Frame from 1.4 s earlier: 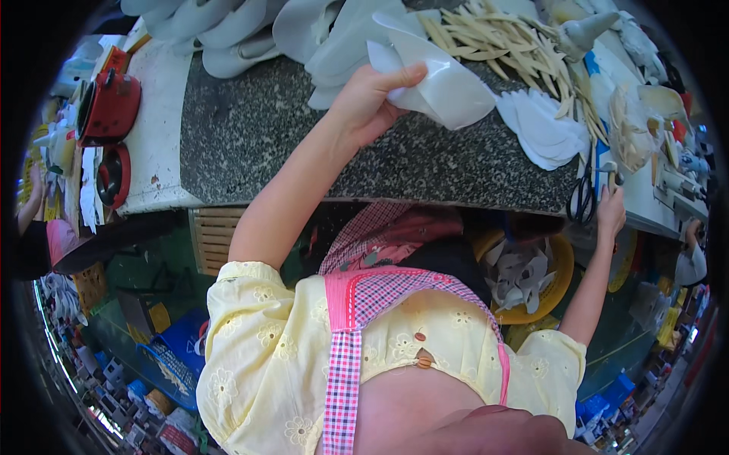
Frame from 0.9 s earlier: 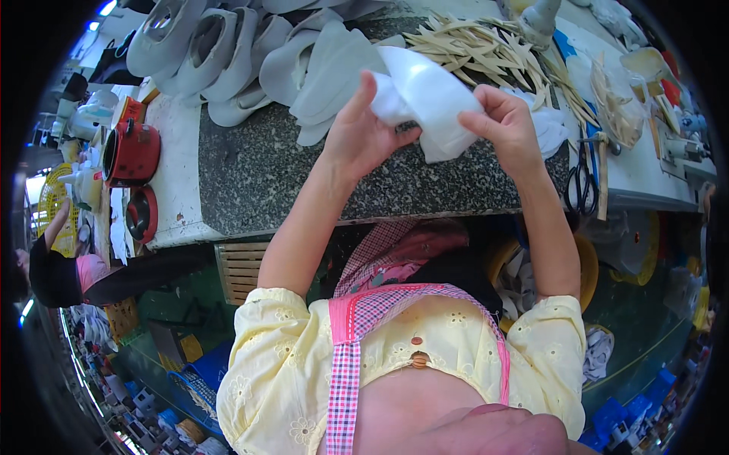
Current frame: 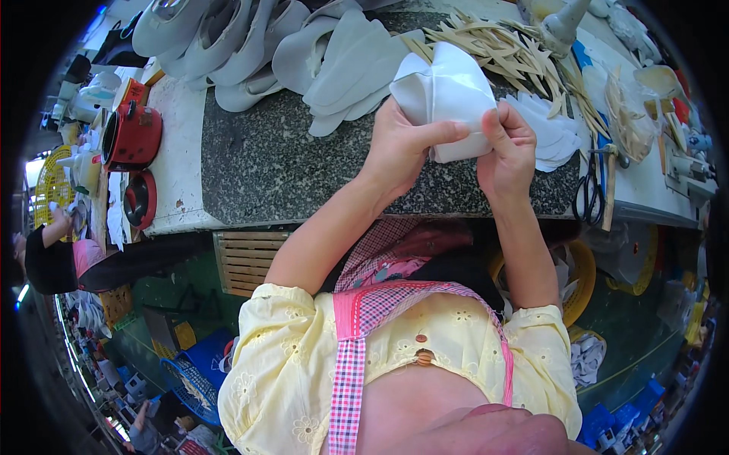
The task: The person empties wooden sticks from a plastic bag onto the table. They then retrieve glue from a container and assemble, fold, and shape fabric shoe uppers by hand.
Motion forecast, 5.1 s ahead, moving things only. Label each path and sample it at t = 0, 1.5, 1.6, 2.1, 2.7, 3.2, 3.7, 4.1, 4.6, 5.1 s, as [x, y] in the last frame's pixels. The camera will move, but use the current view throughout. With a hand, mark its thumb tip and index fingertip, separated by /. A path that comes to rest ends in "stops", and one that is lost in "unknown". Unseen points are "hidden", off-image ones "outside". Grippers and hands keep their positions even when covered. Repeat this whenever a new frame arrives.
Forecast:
white shoe upper with rhinestone bow: [447, 100] [399, 133] [399, 134] [410, 145] [419, 144] [424, 146] [437, 135] [450, 134] [455, 132] [453, 122]
flat beige tapered stick: hidden [576, 103] [559, 106] [411, 168] [420, 168] [429, 163] [435, 161] [441, 160] hidden hidden
left hand: [459, 123]/[447, 87] [377, 181]/[382, 172] [374, 179]/[380, 169] [385, 185]/[396, 174] [384, 194]/[399, 180] [396, 189]/[414, 169] [396, 192]/[418, 169] [401, 188]/[431, 161] [403, 186]/[422, 162] [408, 166]/[427, 148]
right hand: [489, 111]/[487, 126] [575, 113]/[574, 107] [565, 116]/[559, 104] [441, 164]/[427, 158] [445, 162]/[432, 153] [441, 159]/[433, 146] [448, 155]/[446, 149] [453, 156]/[451, 147] [456, 160]/[451, 150] [448, 188]/[448, 154]

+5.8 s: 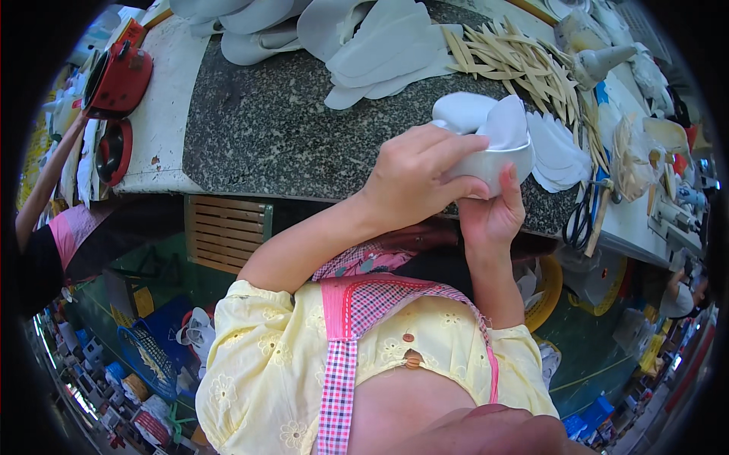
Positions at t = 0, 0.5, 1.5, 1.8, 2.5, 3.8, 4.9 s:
white shoe upper with rhinestone bow: [490, 142] [483, 146] [475, 138] [478, 139] [488, 130] [477, 125] [468, 138]
left hand: [481, 188]/[482, 144] [460, 199]/[455, 177] [449, 158]/[445, 138] [445, 191]/[446, 163] [444, 184]/[445, 167] [448, 186]/[446, 165] [427, 164]/[433, 158]
right hand: [509, 166]/[499, 129] [517, 166]/[502, 128] [465, 178]/[480, 139] [467, 174]/[480, 144] [493, 167]/[510, 138] [494, 150]/[504, 131] [505, 158]/[497, 131]

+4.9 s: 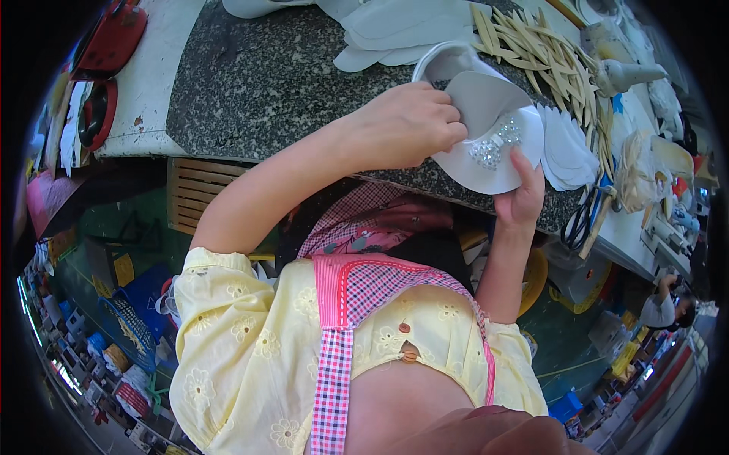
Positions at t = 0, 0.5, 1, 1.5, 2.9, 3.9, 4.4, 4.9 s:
white shoe upper with rhinestone bow: [484, 123] [483, 131] [492, 127] [492, 151] [459, 153] [469, 129] [476, 134] [476, 94]
left hand: [438, 144]/[445, 138] [432, 154]/[448, 148] [448, 164]/[464, 149] [467, 192]/[473, 166] [485, 125]/[473, 128] [483, 169]/[490, 141] [477, 163]/[473, 147] [417, 149]/[430, 145]
right hand: [520, 151]/[514, 121] [529, 167]/[506, 130] [522, 176]/[499, 130] [497, 165]/[507, 140] [507, 172]/[487, 123] [518, 172]/[503, 127] [500, 168]/[508, 141] [462, 172]/[458, 152]

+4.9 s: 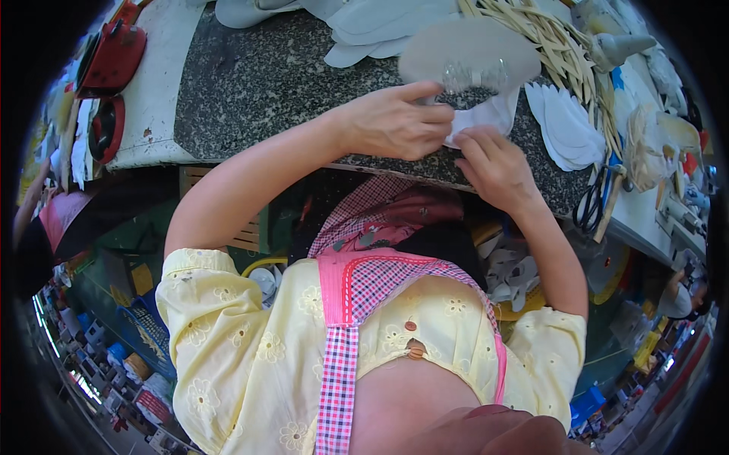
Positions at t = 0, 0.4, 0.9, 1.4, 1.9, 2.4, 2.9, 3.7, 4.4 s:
white shoe upper with rhinestone bow: [473, 80] [445, 113] [448, 119] [444, 95] [456, 91] [441, 103] [438, 103] [445, 102] [467, 89]
left hand: [419, 138]/[432, 134] [409, 162]/[439, 143] [416, 161]/[431, 136] [414, 137]/[435, 117] [425, 116]/[429, 110] [408, 160]/[434, 135] [414, 162]/[431, 131] [412, 159]/[424, 143] [412, 140]/[421, 129]
right hand: [467, 159]/[460, 138] [461, 167]/[454, 143] [466, 164]/[460, 136] [455, 162]/[448, 135] [450, 168]/[446, 148] [457, 168]/[450, 131] [456, 165]/[449, 127] [456, 159]/[441, 127] [464, 163]/[461, 136]

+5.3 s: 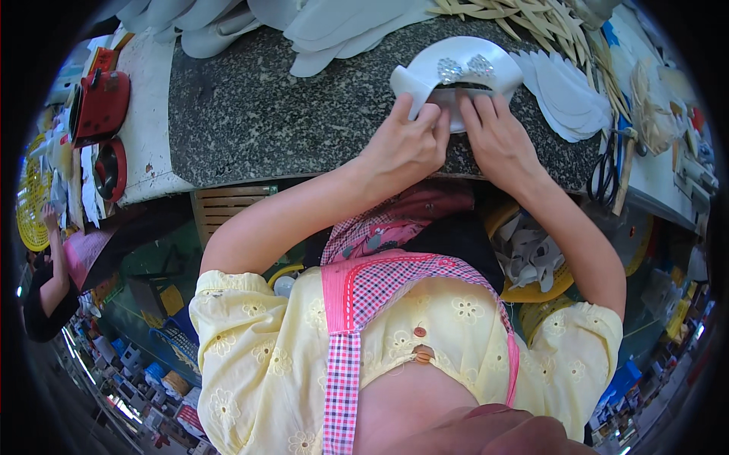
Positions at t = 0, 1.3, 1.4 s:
white shoe upper with rhinestone bow: [458, 77] [448, 99] [447, 100]
right hand: [478, 131]/[468, 96] [479, 156]/[473, 127] [479, 157]/[476, 127]

